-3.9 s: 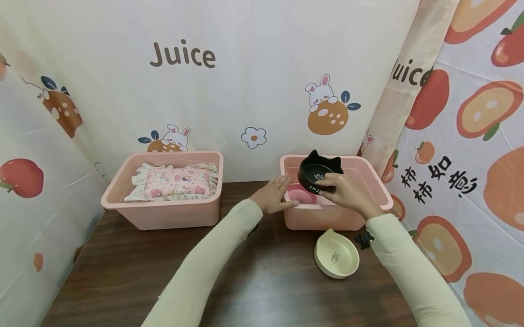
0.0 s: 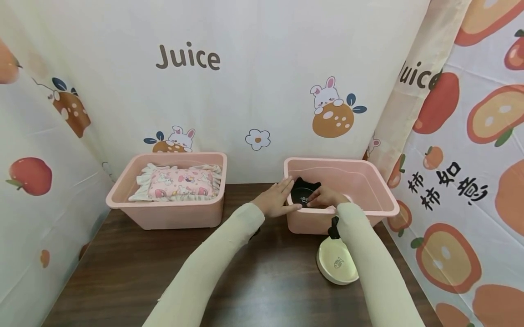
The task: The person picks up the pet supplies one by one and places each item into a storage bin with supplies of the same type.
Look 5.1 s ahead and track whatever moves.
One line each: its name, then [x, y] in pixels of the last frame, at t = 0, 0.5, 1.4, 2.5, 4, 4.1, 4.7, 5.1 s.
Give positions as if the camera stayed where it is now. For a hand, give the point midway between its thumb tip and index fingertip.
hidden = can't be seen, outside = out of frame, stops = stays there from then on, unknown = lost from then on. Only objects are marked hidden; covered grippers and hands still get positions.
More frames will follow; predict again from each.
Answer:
right hand: [309, 205] [306, 201] [321, 195] [342, 266] [326, 276] [326, 276] [326, 280] [325, 283]

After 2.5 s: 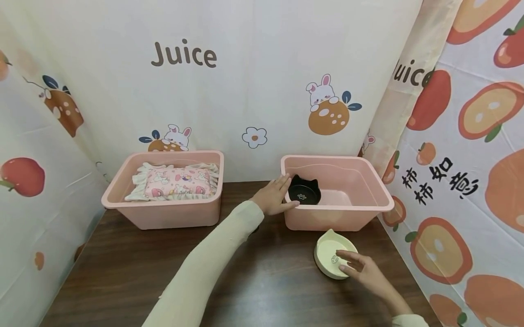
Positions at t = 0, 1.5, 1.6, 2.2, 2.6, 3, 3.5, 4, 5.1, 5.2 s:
cream cat-ear pet bowl: [336, 255] [337, 254] [337, 254] [334, 256] [329, 257] [337, 248] [346, 228] [354, 204] [350, 172] [348, 172]
right hand: [339, 261] [323, 271] [324, 272] [324, 275] [323, 278] [331, 272] [339, 253] [343, 226] [343, 185] [341, 185]

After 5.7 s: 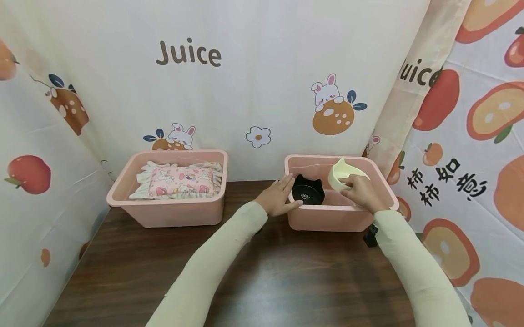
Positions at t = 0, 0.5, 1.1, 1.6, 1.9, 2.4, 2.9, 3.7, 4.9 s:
cream cat-ear pet bowl: [348, 178] [343, 184] [339, 188] [336, 192] stops
right hand: [342, 186] [343, 193] [340, 193] [339, 199] [338, 202] [339, 206] [336, 200] [339, 206] [334, 211]

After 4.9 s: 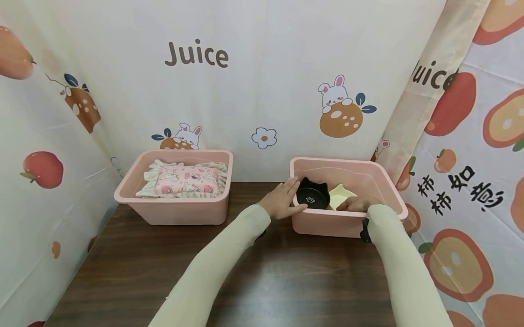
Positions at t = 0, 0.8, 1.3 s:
right hand: [339, 215] [337, 208] [334, 200]

